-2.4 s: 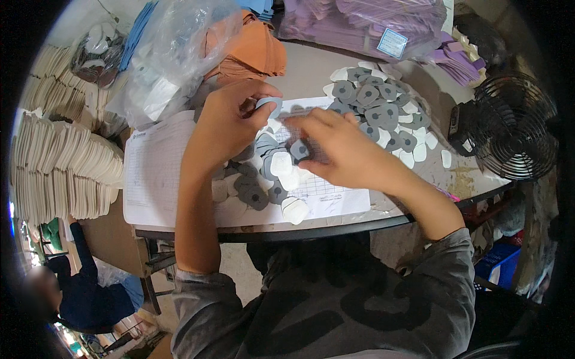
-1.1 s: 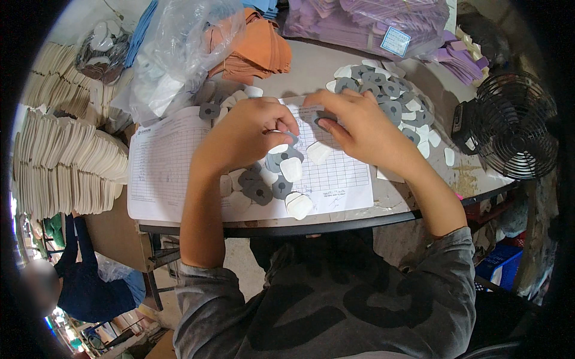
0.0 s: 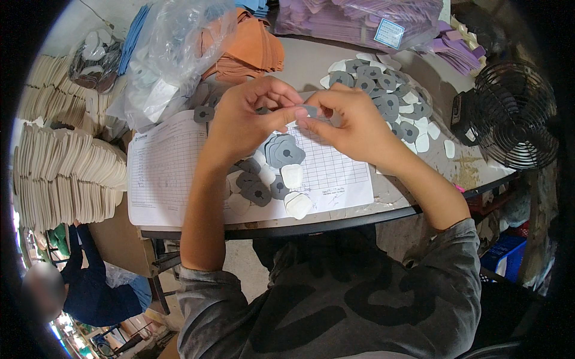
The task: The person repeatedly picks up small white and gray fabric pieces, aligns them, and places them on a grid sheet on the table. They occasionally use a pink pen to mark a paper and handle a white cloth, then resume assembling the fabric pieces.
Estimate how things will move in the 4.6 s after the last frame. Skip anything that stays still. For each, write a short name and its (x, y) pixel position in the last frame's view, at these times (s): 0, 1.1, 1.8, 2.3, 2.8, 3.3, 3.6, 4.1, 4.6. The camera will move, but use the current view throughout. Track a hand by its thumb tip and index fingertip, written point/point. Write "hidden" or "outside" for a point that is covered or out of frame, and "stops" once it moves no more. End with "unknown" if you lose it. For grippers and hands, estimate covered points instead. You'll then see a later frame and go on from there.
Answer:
gray fabric piece with dark dot: (265, 111) (300, 129) (305, 123) (276, 127) (282, 125) (288, 102) (303, 108) hidden hidden
white fabric piece: (293, 176) (293, 176) (293, 176) (293, 176) (293, 176) (293, 176) (293, 176) (293, 176) (303, 120)
left hand: (298, 114)/(295, 100) (292, 119)/(295, 102) (296, 116)/(295, 92) (272, 137)/(270, 119) (287, 123)/(290, 109) (278, 99)/(285, 80) (289, 106)/(295, 79) (260, 92)/(271, 73) (267, 78)/(276, 50)
right hand: (301, 129)/(311, 117) (311, 111)/(313, 101) (316, 114)/(318, 99) (328, 97)/(328, 87) (321, 96)/(324, 95) (361, 63)/(366, 49) (314, 110)/(314, 96) (312, 158)/(303, 143) (298, 127)/(294, 100)

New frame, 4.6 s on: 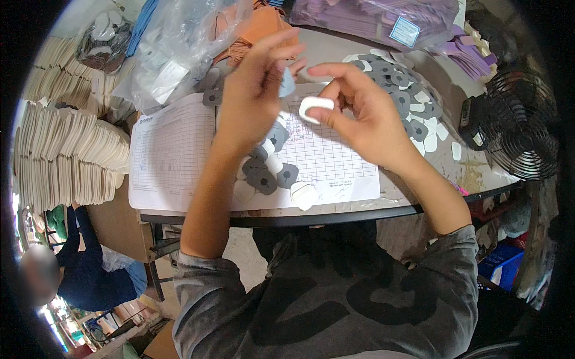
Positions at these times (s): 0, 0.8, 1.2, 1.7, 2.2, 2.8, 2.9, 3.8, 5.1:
bunch of gray and white fabric pieces: hidden (258, 113) (249, 83) (296, 86) (286, 79) (305, 96) (312, 102) hidden hidden
white fabric piece: hidden hidden hidden (325, 83) (361, 69) hidden hidden hidden hidden
left hand: (282, 65)/(292, 37) (253, 122)/(257, 100) (266, 89)/(263, 75) (307, 90)/(308, 68) (300, 78)/(296, 62) (317, 100)/(316, 87) (322, 106)/(323, 92) (282, 62)/(293, 76) (290, 84)/(291, 73)
right hand: (310, 115)/(308, 89) (381, 65)/(381, 56) (326, 104)/(326, 95) (329, 84)/(330, 78) (365, 59)/(367, 58) (365, 63)/(364, 54) (344, 88)/(343, 75) (349, 109)/(348, 85) (351, 76)/(360, 56)

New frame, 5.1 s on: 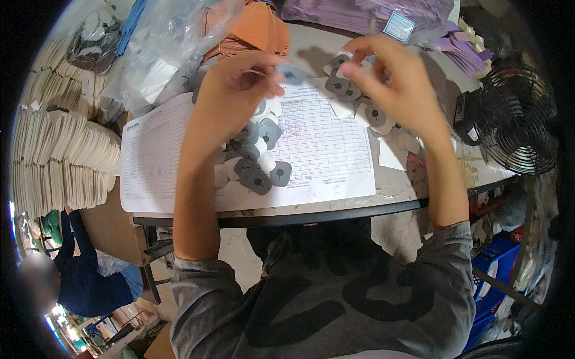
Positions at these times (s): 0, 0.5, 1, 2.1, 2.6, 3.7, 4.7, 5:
gray fabric piece with dark dot: (291, 74) (319, 109) (320, 107) hidden hidden hidden hidden hidden
bunch of gray and white fabric pieces: hidden hidden hidden (254, 93) hidden (255, 87) (288, 82) (296, 81)
left hand: (283, 80)/(283, 68) (280, 173)/(290, 151) (300, 110)/(298, 99) (262, 106)/(266, 81) (258, 108)/(261, 94) (262, 92)/(257, 81) (294, 84)/(293, 75) (298, 86)/(295, 73)
right hand: (345, 71)/(353, 51) (317, 109)/(316, 100) (325, 104)/(323, 92) (359, 72)/(364, 65) (325, 104)/(326, 89) (305, 97)/(302, 90) (320, 89)/(326, 79) (323, 91)/(327, 82)

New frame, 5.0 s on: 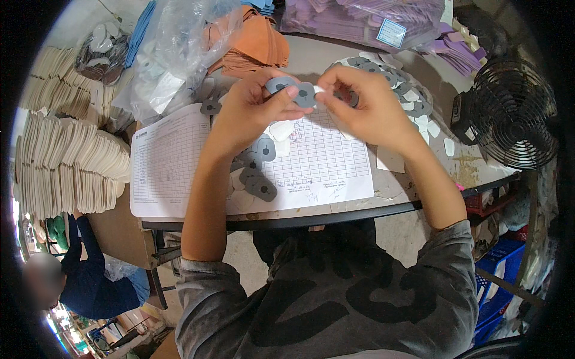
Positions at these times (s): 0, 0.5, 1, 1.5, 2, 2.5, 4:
bunch of gray and white fabric pieces: (295, 92) (306, 99) (306, 108) (304, 116) hidden hidden hidden
gray fabric piece with dark dot: (263, 149) (263, 149) (263, 149) (263, 149) (263, 152) (291, 128) hidden
left hand: (297, 96)/(294, 84) (298, 95)/(300, 89) (299, 123)/(294, 101) (291, 127)/(282, 110) (261, 155)/(263, 137) (289, 118)/(282, 106) (252, 138)/(259, 115)
right hand: (320, 100)/(324, 91) (318, 103)/(318, 90) (316, 111)/(318, 100) (309, 119)/(310, 107) (350, 72)/(352, 54) (305, 127)/(303, 106) (288, 173)/(280, 145)

